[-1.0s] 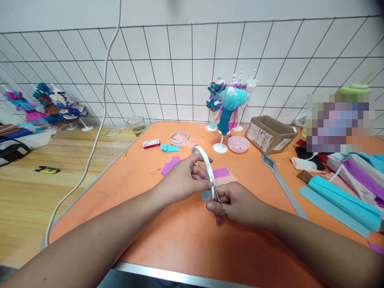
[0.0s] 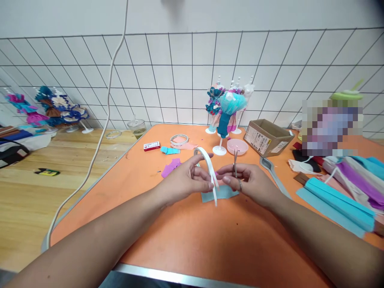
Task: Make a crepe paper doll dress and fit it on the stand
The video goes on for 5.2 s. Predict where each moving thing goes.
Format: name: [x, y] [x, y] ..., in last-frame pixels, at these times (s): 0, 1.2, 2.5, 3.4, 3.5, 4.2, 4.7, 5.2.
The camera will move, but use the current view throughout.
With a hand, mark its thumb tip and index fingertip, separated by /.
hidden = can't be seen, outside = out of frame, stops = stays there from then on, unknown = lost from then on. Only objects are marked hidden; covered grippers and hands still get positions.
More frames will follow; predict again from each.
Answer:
white tape roll: [203, 162] [208, 154] [202, 161] [200, 161] [199, 159] [194, 159] [196, 153] [187, 149]
small metal scissors: [236, 169] [229, 173] [226, 175] [227, 175] [230, 172] [230, 172] [229, 175] [226, 200]
purple crepe paper piece: [171, 168] [171, 168] [171, 168] [171, 168] [171, 168] [171, 168] [199, 180] [201, 177]
left hand: [216, 186]/[213, 157] [214, 172]/[217, 166] [212, 165]/[211, 166] [209, 187]/[210, 164] [207, 184]/[208, 161] [212, 178]/[203, 153] [212, 177]/[199, 142] [207, 177]/[195, 142]
right hand: [223, 177]/[220, 175] [219, 185]/[220, 184] [214, 187]/[218, 189] [213, 183]/[214, 183] [216, 178]/[215, 178] [216, 182]/[210, 179] [213, 183]/[211, 178] [216, 214]/[223, 217]

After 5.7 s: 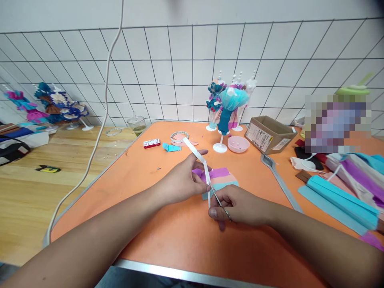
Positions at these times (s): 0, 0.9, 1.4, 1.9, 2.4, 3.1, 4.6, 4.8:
white tape roll: [194, 152] [191, 151] [191, 151] [190, 151] [191, 151] [184, 152] [194, 166] [193, 167]
small metal scissors: [219, 202] [217, 200] [217, 200] [216, 199] [217, 198] [238, 169] [224, 188] [222, 189]
left hand: [211, 188]/[206, 153] [212, 188]/[208, 148] [214, 188]/[207, 146] [214, 187]/[207, 145] [212, 187]/[206, 146] [208, 181]/[207, 152] [212, 181]/[212, 177] [210, 192]/[212, 180]
right hand: [210, 216]/[220, 224] [208, 212]/[216, 212] [206, 208]/[215, 213] [205, 209]/[213, 215] [206, 212]/[213, 213] [225, 172]/[224, 174] [213, 199]/[212, 198] [212, 201]/[212, 201]

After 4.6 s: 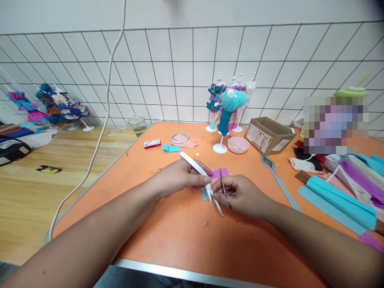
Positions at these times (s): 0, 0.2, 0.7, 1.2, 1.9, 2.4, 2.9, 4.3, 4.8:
white tape roll: [194, 166] [194, 168] [187, 160] [188, 160] [190, 161] [192, 163] stops
small metal scissors: [224, 188] [222, 189] [235, 170] [220, 201] [218, 204] [216, 203] [215, 202] [233, 176] [226, 179]
left hand: [213, 181]/[212, 178] [210, 192]/[213, 180] [201, 180]/[202, 169] [204, 181]/[200, 168] [207, 184]/[199, 170] [208, 185]/[201, 174] [209, 188]/[203, 173] [207, 189]/[206, 179] [208, 187]/[208, 172]
right hand: [214, 199]/[212, 199] [212, 201]/[212, 201] [220, 177]/[215, 175] [211, 221]/[216, 228] [210, 222]/[218, 228] [206, 216]/[211, 221] [205, 214]/[210, 219] [220, 186]/[215, 181] [216, 189]/[211, 185]

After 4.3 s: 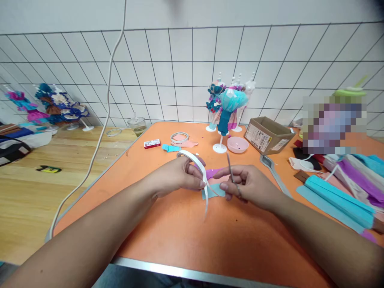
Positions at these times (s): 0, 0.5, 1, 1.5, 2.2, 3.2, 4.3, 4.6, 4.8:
white tape roll: [192, 164] [192, 164] [195, 165] [191, 161] [195, 165] [196, 169] [204, 162] [210, 157] [205, 158]
small metal scissors: [232, 175] [225, 178] [224, 177] [220, 202] [216, 199] [226, 198] [220, 182] [221, 176] [221, 175]
left hand: [207, 188]/[205, 178] [208, 186]/[208, 172] [211, 184]/[208, 168] [208, 180]/[204, 162] [212, 186]/[208, 166] [209, 194]/[212, 179] [216, 180]/[222, 169] [214, 169]/[224, 170] [211, 164]/[220, 166]
right hand: [219, 186]/[215, 180] [215, 188]/[211, 185] [217, 183]/[212, 174] [211, 217]/[220, 219] [207, 208]/[218, 212] [220, 215]/[223, 223] [216, 184]/[210, 180] [218, 178]/[209, 168] [218, 176]/[210, 165]

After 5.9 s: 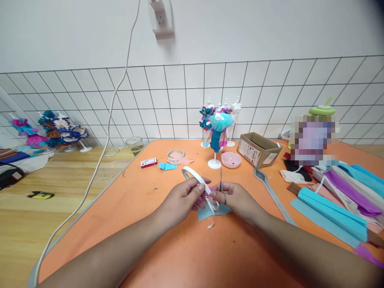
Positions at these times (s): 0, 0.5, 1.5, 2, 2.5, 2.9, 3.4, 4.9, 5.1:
white tape roll: [195, 181] [193, 180] [176, 162] [173, 164] [177, 164] [191, 179] [194, 179] [219, 176] [214, 180]
small metal scissors: [221, 184] [220, 188] [223, 189] [213, 214] [235, 179] [224, 209] [226, 219] [234, 184] [232, 188]
purple, pink and blue striped crepe piece: [214, 206] [214, 206] [205, 204] [203, 206] [213, 200] stops
left hand: [206, 185]/[210, 184] [205, 183]/[210, 187] [181, 164]/[190, 164] [177, 163]/[187, 163] [182, 165]/[192, 167] [205, 193]/[204, 179] [208, 201]/[205, 175] [205, 186]/[207, 177] [210, 190]/[217, 182]
right hand: [209, 193]/[212, 198] [206, 199]/[208, 198] [213, 203]/[213, 205] [217, 217]/[214, 216] [225, 182]/[226, 186] [220, 225]/[223, 237] [216, 235]/[220, 239] [217, 189]/[219, 186] [215, 196]/[213, 193]

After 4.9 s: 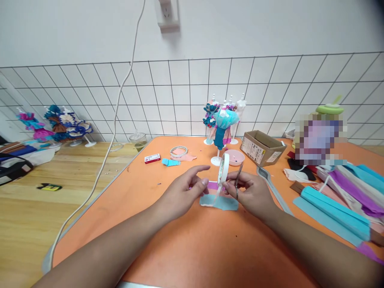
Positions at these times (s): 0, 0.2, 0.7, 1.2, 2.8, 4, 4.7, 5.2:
white tape roll: [223, 172] [218, 175] [196, 160] [190, 161] [192, 167] [192, 166] [155, 143] [174, 152]
small metal scissors: [238, 180] [236, 184] [224, 190] [232, 168] [227, 183] [221, 187] [191, 171] [209, 175]
purple, pink and blue striped crepe piece: [217, 197] [217, 197] [217, 204] [222, 187] [220, 182] stops
purple crepe paper piece: [189, 190] [189, 190] [189, 190] [189, 190] [189, 190] [198, 204] [186, 175] [192, 164]
left hand: [209, 181]/[211, 173] [215, 185]/[222, 178] [198, 167]/[202, 164] [197, 167]/[198, 162] [201, 169]/[196, 176] [202, 166]/[198, 171] [163, 147]/[162, 146] [181, 155]/[182, 160]
right hand: [221, 185]/[222, 182] [219, 191]/[217, 188] [217, 198]/[214, 187] [229, 176]/[227, 168] [218, 190]/[215, 192] [211, 193]/[205, 194] [192, 181]/[193, 179] [195, 181]/[194, 168]

